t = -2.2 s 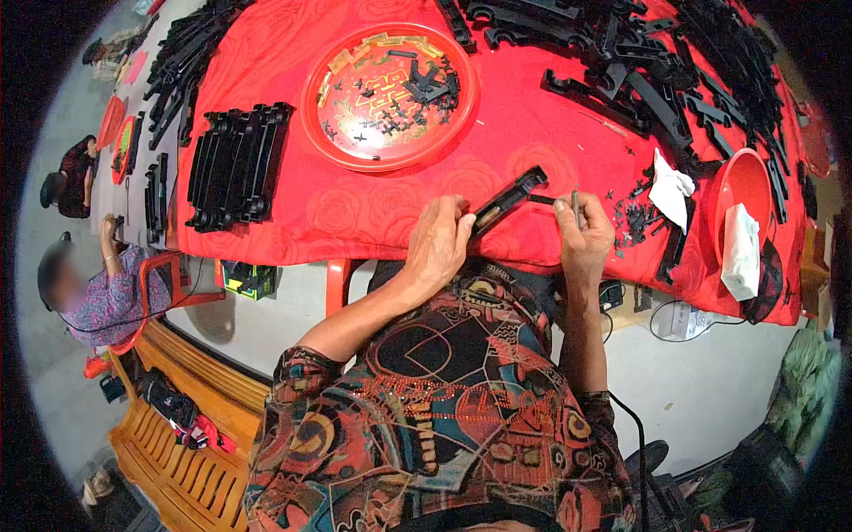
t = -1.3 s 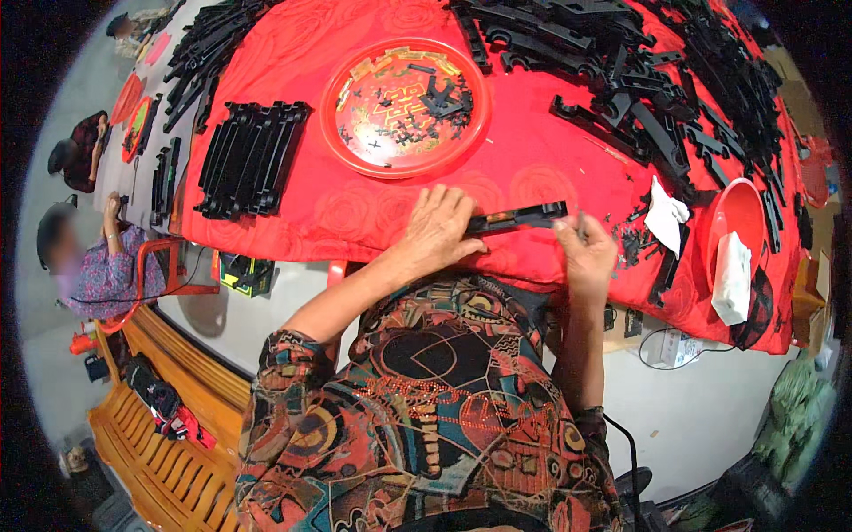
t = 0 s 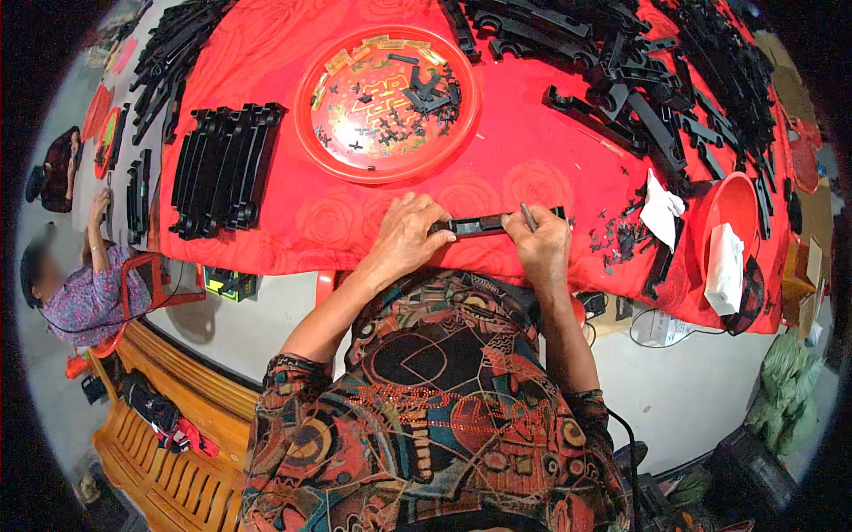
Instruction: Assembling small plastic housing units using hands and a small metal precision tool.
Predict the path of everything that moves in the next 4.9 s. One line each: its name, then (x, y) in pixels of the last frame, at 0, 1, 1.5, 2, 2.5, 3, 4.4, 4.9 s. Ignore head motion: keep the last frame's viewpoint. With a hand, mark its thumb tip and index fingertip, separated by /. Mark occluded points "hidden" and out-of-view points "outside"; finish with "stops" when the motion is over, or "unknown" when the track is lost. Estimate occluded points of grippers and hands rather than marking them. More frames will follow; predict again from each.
left hand: (449, 238)/(441, 223) (459, 239)/(475, 223) (460, 242)/(479, 224) (461, 241)/(484, 224) (461, 248)/(488, 229) (466, 247)/(492, 225) (463, 239)/(477, 224) (468, 238)/(483, 221)

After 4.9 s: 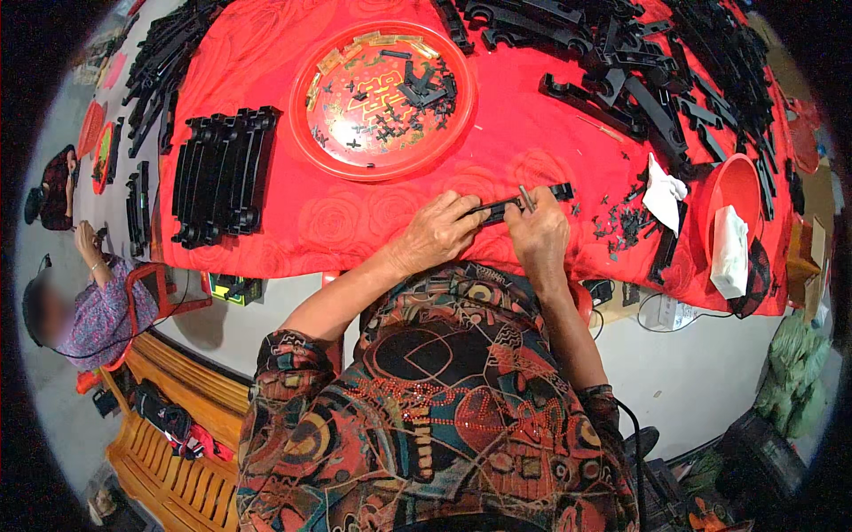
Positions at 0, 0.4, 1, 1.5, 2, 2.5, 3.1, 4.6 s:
slim metal precision tool: (527, 199) (525, 207) (531, 205) (519, 204) (521, 199) (519, 193) (516, 198) (584, 195)
small flat black plastic strip: (495, 211) hidden hidden hidden hidden hidden hidden (537, 202)
right hand: (510, 207)/(526, 206) (509, 209)/(523, 210) (511, 208)/(527, 210) (510, 206)/(524, 206) (509, 203)/(524, 206) (508, 203)/(525, 205) (509, 203)/(526, 206) (569, 192)/(565, 199)

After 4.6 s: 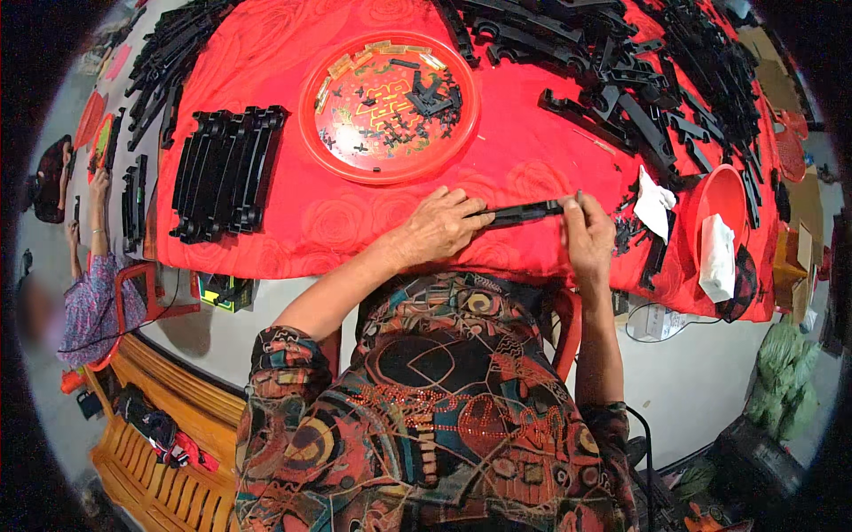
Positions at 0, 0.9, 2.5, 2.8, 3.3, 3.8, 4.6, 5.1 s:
long black plastic housing: (509, 215) (500, 217) (502, 222) (501, 220) (494, 218) (491, 218) (491, 217) (509, 231)
slim metal precision tool: (580, 205) (560, 213) (603, 212) (597, 204) (510, 217) (502, 216) (501, 213) (551, 241)
small flat black plastic strip: (535, 211) (520, 211) (575, 196) (563, 201) stops
left hand: (473, 231)/(490, 218) (464, 231)/(480, 218) (453, 234)/(466, 221) (453, 230)/(465, 218) (457, 227)/(468, 217) (458, 226)/(470, 216) (454, 229)/(472, 215) (463, 252)/(491, 240)
right hand: (566, 202)/(562, 209) (534, 207)/(535, 218) (591, 202)/(584, 215) (594, 192)/(589, 196) (504, 219)/(508, 213) (497, 215)/(500, 211) (503, 214)/(506, 214) (563, 227)/(552, 217)

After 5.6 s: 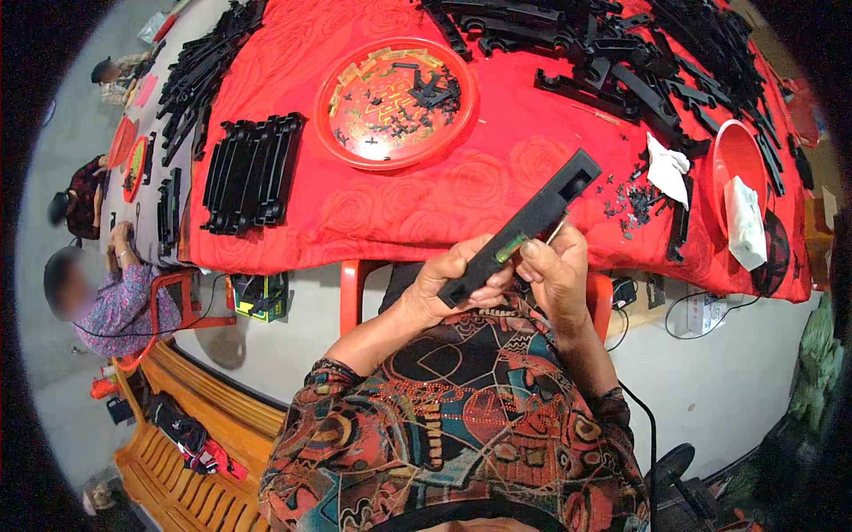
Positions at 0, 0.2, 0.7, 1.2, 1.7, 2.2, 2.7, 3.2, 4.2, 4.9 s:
long black plastic housing: (520, 229) (523, 250) (509, 286) (498, 250) (521, 247) (512, 243) (513, 245) (507, 190) (497, 153) (453, 156)
slim metal precision tool: (555, 230) (553, 249) (553, 271) (512, 331) (514, 336) (550, 272) (562, 246) (560, 215) (573, 171) (505, 201)
small flat black plastic strip: (571, 175) (571, 175) (571, 175) (571, 175) (571, 175) (571, 175) (571, 175) (571, 175) (546, 167) (482, 187)
left hand: (454, 261)/(506, 247) (450, 285)/(501, 266) (440, 286)/(503, 276) (443, 284)/(493, 249) (468, 290)/(493, 254) (482, 255)/(510, 239) (503, 259)/(511, 236) (478, 233)/(480, 207) (493, 188)/(490, 173) (464, 172)/(469, 181)
right hand: (527, 238)/(524, 220) (514, 266)/(516, 237) (509, 283)/(518, 256) (487, 292)/(492, 283) (499, 283)/(506, 281) (528, 235)/(537, 227) (545, 221)/(556, 221) (549, 210)/(558, 210) (552, 178)/(553, 185) (488, 202)/(493, 183)

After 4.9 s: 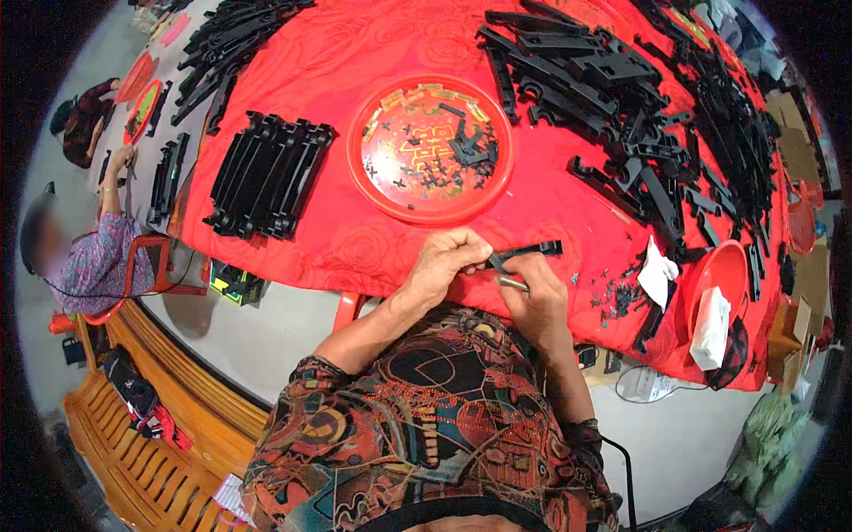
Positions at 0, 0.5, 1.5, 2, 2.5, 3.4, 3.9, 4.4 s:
long black plastic housing: (513, 254) (513, 254) (496, 262) (511, 258) (512, 260) (510, 260) (496, 280) (509, 282)
slim metal precision tool: (514, 283) (527, 261) (548, 222) (544, 257) (533, 257) (552, 265) (548, 266) (551, 279)
small flat black plastic strip: (497, 263) (432, 193) (427, 188) stops
small flat black plastic strip: hidden (480, 157) (525, 229) (521, 279) (512, 284) (525, 269) (517, 274) (513, 285)
left hand: (485, 245)/(486, 253) (427, 177)/(418, 176) (472, 279)/(480, 263) (470, 270)/(477, 258) (469, 273)/(480, 258) (477, 279)/(478, 246) (474, 286)/(478, 260) (475, 307)/(471, 284)
right hand: (499, 279)/(509, 265) (491, 165)/(491, 157) (533, 224)/(533, 226) (534, 262)/(529, 250) (519, 267)/(514, 253) (535, 269)/(536, 266) (530, 272)/(534, 261) (526, 281)/(533, 272)

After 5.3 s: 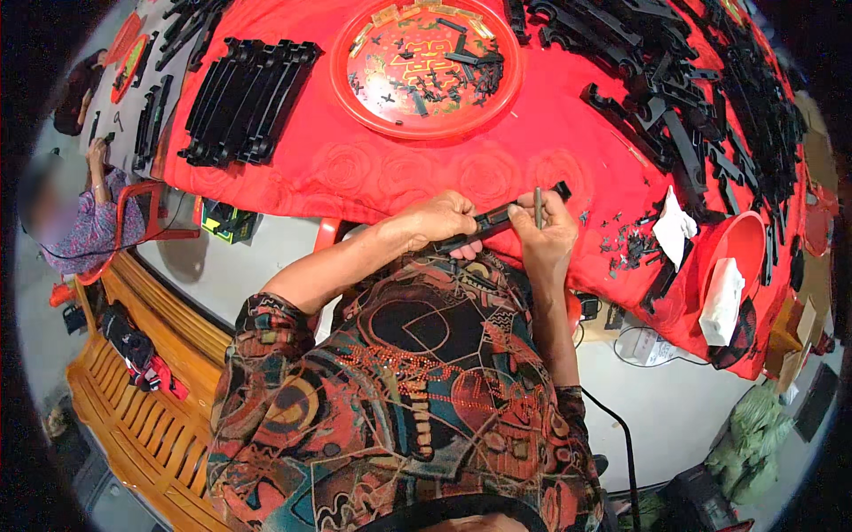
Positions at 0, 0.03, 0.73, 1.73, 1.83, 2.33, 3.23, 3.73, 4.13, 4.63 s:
left hand: (478, 227)/(478, 231) (478, 227)/(478, 232) (479, 213)/(473, 199) (471, 239)/(487, 218) (471, 239)/(487, 218) (471, 234)/(484, 217) (483, 231)/(477, 224) (478, 223)/(476, 219) (480, 227)/(477, 223) (463, 235)/(471, 221)
right hand: (516, 206)/(522, 205) (514, 207)/(520, 206) (510, 207)/(522, 211) (513, 210)/(526, 215) (515, 209)/(528, 214) (516, 208)/(528, 213) (506, 223)/(513, 228) (509, 215)/(513, 221) (511, 214)/(513, 220) (520, 216)/(530, 220)

